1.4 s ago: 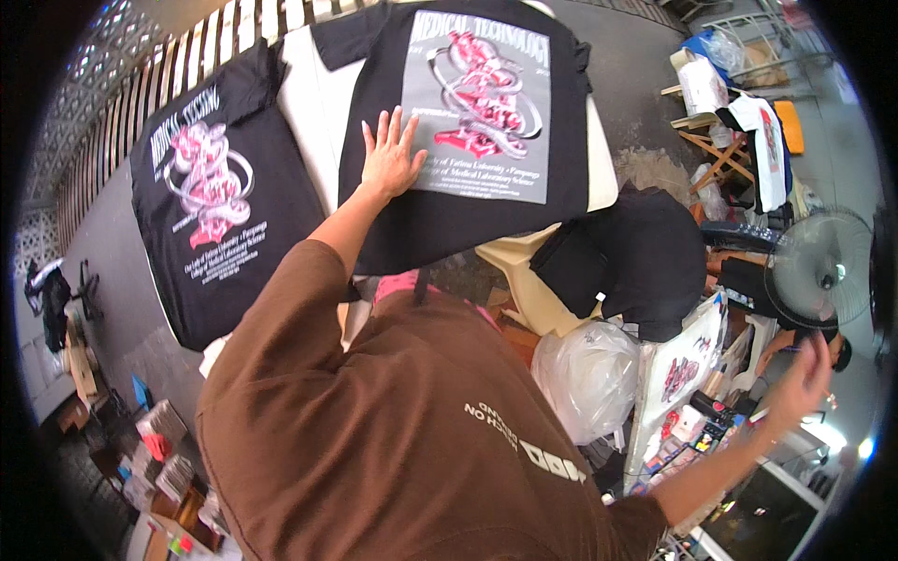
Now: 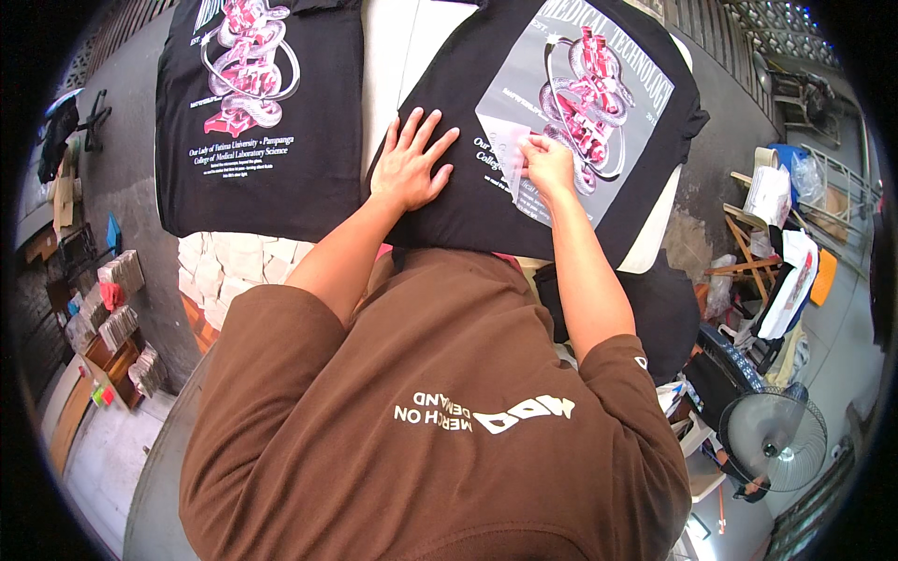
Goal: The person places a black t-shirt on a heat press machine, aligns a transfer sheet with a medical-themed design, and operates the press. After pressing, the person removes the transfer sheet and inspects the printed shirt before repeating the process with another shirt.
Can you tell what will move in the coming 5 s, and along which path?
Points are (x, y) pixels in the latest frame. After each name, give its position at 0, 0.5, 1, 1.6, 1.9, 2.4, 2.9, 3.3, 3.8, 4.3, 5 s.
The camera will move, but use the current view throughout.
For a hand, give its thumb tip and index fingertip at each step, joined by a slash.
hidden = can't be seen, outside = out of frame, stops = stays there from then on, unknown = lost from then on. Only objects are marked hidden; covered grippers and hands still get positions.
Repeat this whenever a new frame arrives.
large translucent transfer film: (578, 109) (578, 120) (581, 110) (584, 109) (589, 110) (584, 112) (588, 101) (607, 108) (699, 176) (566, 399) (511, 425)
right hand: (521, 143)/(521, 140) (555, 136)/(558, 131) (590, 119)/(592, 117) (585, 131)/(584, 133) (574, 168)/(573, 172) (614, 140)/(613, 139) (633, 94)/(634, 91) (679, 113)/(681, 112) (746, 273)/(749, 271) (514, 463)/(517, 460) (485, 437)/(489, 437)

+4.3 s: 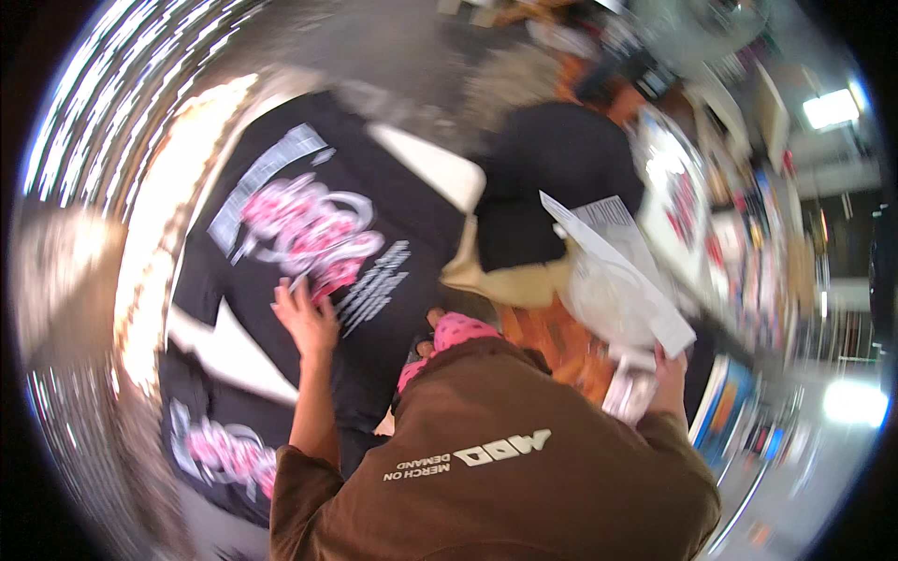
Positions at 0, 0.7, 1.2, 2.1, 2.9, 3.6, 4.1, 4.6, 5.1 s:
black t-shirt with large pink medical print: (323, 252) (323, 252) (382, 253) (296, 237) (578, 302) (577, 516) (594, 546) (622, 516) (681, 524)
large translucent transfer film: (620, 269) (624, 329) (607, 301) hidden hidden hidden hidden hidden hidden
small chest logo transfer film: hidden hidden hidden hidden (570, 384) hidden hidden hidden (676, 547)
left hand: (321, 300)/(298, 281) (336, 273)/(305, 259) (432, 390)/(407, 368) (257, 326)/(242, 342) (511, 455)/(515, 453) (610, 528)/(614, 518) (644, 530)/(654, 527) (700, 490)/(705, 496) (752, 486)/(754, 478)
right hand: (672, 343)/(672, 336) (642, 356)/(646, 350) (608, 287)/(612, 289) (588, 380)/(589, 381) (665, 366)/(632, 341) outside/(586, 555) outside outside outside

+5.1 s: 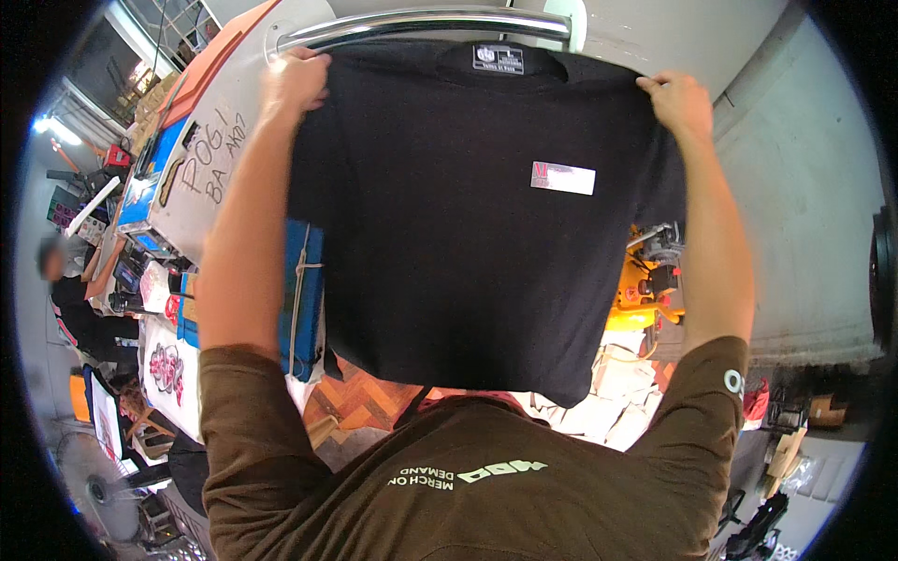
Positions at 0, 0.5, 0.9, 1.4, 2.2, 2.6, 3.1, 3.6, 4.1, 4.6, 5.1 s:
black t-shirt with large pink medical print: (477, 217) (496, 227) (297, 211) stops
blue and white sliding heat press head: (217, 196) (217, 196) (217, 196) (217, 196) (281, 178) (317, 204) (330, 212) (451, 197) (400, 196) stops
black t-shirt with small pink chest logo and plain back: (265, 360) (265, 360) (265, 360) (265, 360) (265, 360) (265, 360) (265, 360) (265, 360) (265, 360) (279, 240) (216, 225)
small chest logo transfer film: (563, 178) (541, 171) (527, 173) (500, 177) hidden hidden hidden hidden hidden hidden hidden
small neck label transfer film: hidden hidden hidden hidden hidden hidden (289, 138) (289, 138) (289, 138) (289, 138) (281, 162)
left hand: (328, 56)/(319, 60) (415, 100)/(403, 92) (453, 130)/(443, 115) (474, 252)/(442, 196) (265, 420)/(264, 423) (270, 419)/(272, 416) (308, 441)/(314, 448) (249, 364)/(254, 377) (217, 305)/(222, 312) (223, 223)/(235, 228) (163, 161)/(171, 151)
right hand: (641, 81)/(656, 84) (580, 115)/(593, 116) (518, 171)/(513, 166) (524, 187)/(515, 179) (217, 286)/(207, 252) (255, 304)/(243, 260) (348, 273)/(404, 243) (577, 248)/(630, 240) (550, 293)/(583, 293) (369, 225)/(370, 234) (349, 91)/(344, 94)

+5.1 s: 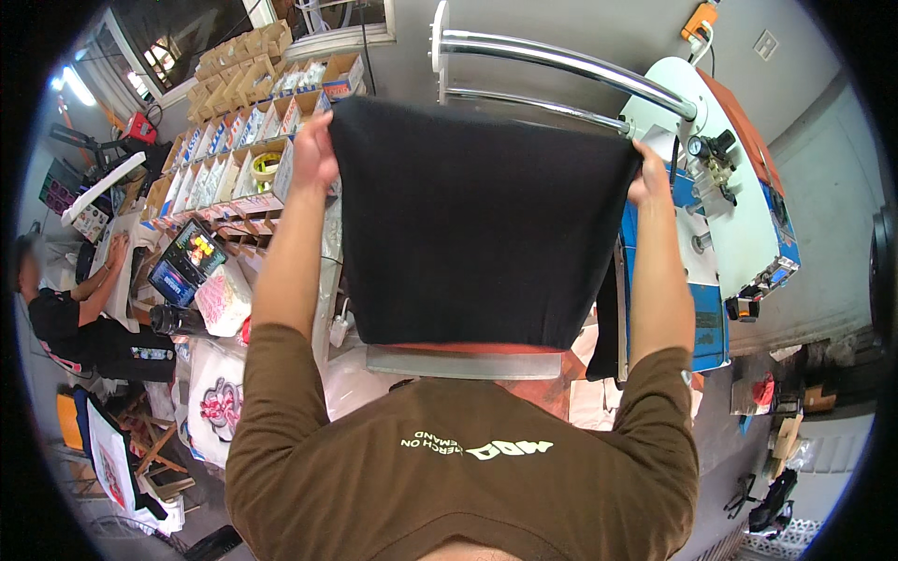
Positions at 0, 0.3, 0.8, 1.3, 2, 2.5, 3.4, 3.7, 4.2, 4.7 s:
black t-shirt with small pink chest logo and plain back: (474, 231) (484, 107) (466, 260) (464, 279) stops
small neck label transfer film: (477, 168) (472, 184) (464, 213) (474, 239) (467, 232) (463, 236) hidden hidden hidden hidden
left hand: (330, 113)/(347, 104) (280, 31)/(286, 19) (333, 311)/(340, 312) (329, 325)/(326, 324) (448, 274)/(452, 263) (447, 272)/(453, 261) (350, 395)/(354, 391) (370, 435)/(373, 434) (374, 429)/(369, 433) (366, 439)/(361, 436)
right hand: (634, 138)/(620, 135) (710, 81)/(698, 72) (596, 331)/(592, 333) (594, 350)/(596, 352) (464, 249)/(454, 240) (464, 243)/(455, 225) (446, 270)/(457, 228) (456, 261)/(467, 224) (472, 249)/(480, 217) (473, 217)/(469, 205)

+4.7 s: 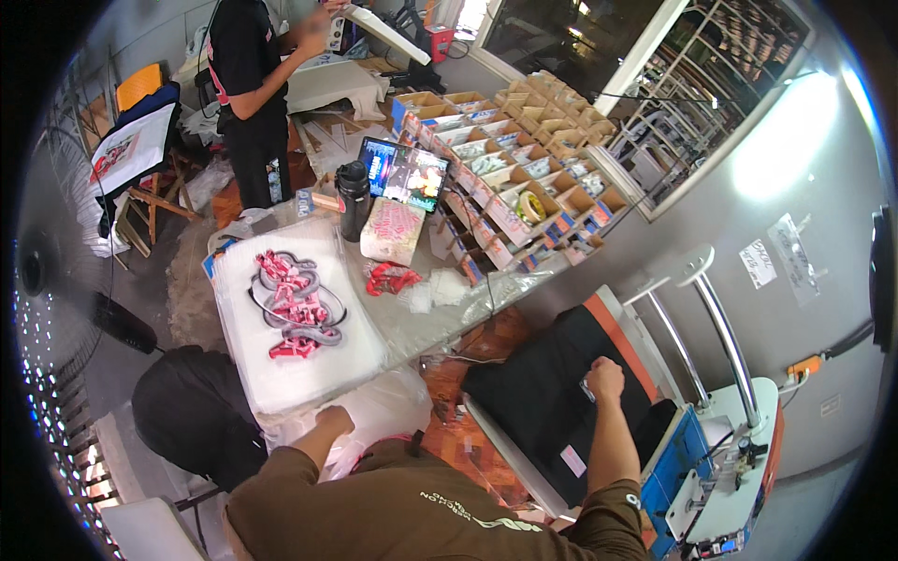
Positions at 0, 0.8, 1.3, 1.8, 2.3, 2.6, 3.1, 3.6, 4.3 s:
black t-shirt with small pink chest logo and plain back: (554, 400) (552, 399) (587, 514) outside (468, 486) (492, 454) (509, 450) (585, 387) (551, 400)
left hand: (346, 427)/(341, 419) (440, 402)/(449, 396) outside outside (442, 424)/(455, 421) (465, 385)/(480, 381) (445, 347)/(455, 346) (601, 242)/(597, 234) (602, 292)/(604, 281)
right hand: (596, 372)/(598, 363) (588, 376)/(587, 374) outside outside (518, 548)/(528, 542) (559, 542)/(569, 537) (566, 547)/(574, 540) (709, 415)/(710, 412) (651, 372)/(664, 370)

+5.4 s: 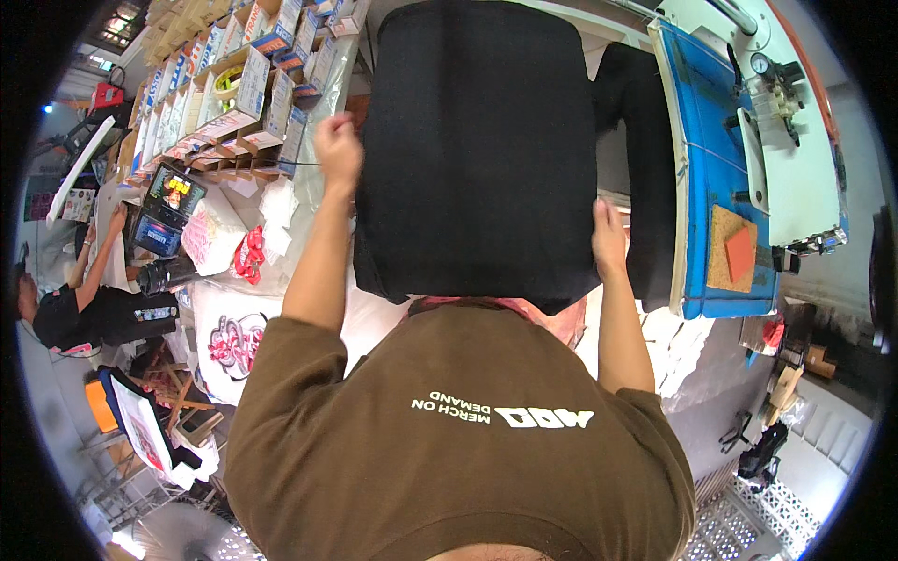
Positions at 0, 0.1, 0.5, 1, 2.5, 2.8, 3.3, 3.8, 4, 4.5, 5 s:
black t-shirt with small pink chest logo and plain back: (477, 157) (473, 154) (471, 156) (478, 157) (481, 153) (478, 155) (475, 158) (476, 177) (475, 174) (473, 174) (481, 157)
left hand: (353, 124)/(356, 120) (325, 171)/(326, 173) (353, 232)/(350, 228) (346, 275)/(354, 263) (360, 262)/(371, 256) (344, 274)/(348, 270) (340, 264)/(351, 259) (333, 258)/(338, 257) (328, 255)/(336, 254) (320, 250)/(329, 244) (361, 230)/(359, 237)
right hand: (600, 211)/(598, 201) (605, 238)/(597, 234) (609, 247)/(598, 245) (624, 261)/(615, 258) (606, 241)/(592, 242) (611, 255)/(599, 255) (630, 265)/(619, 259) (635, 263)/(624, 259) (634, 262)/(622, 256) (628, 261)/(616, 251) (594, 244)/(590, 251)

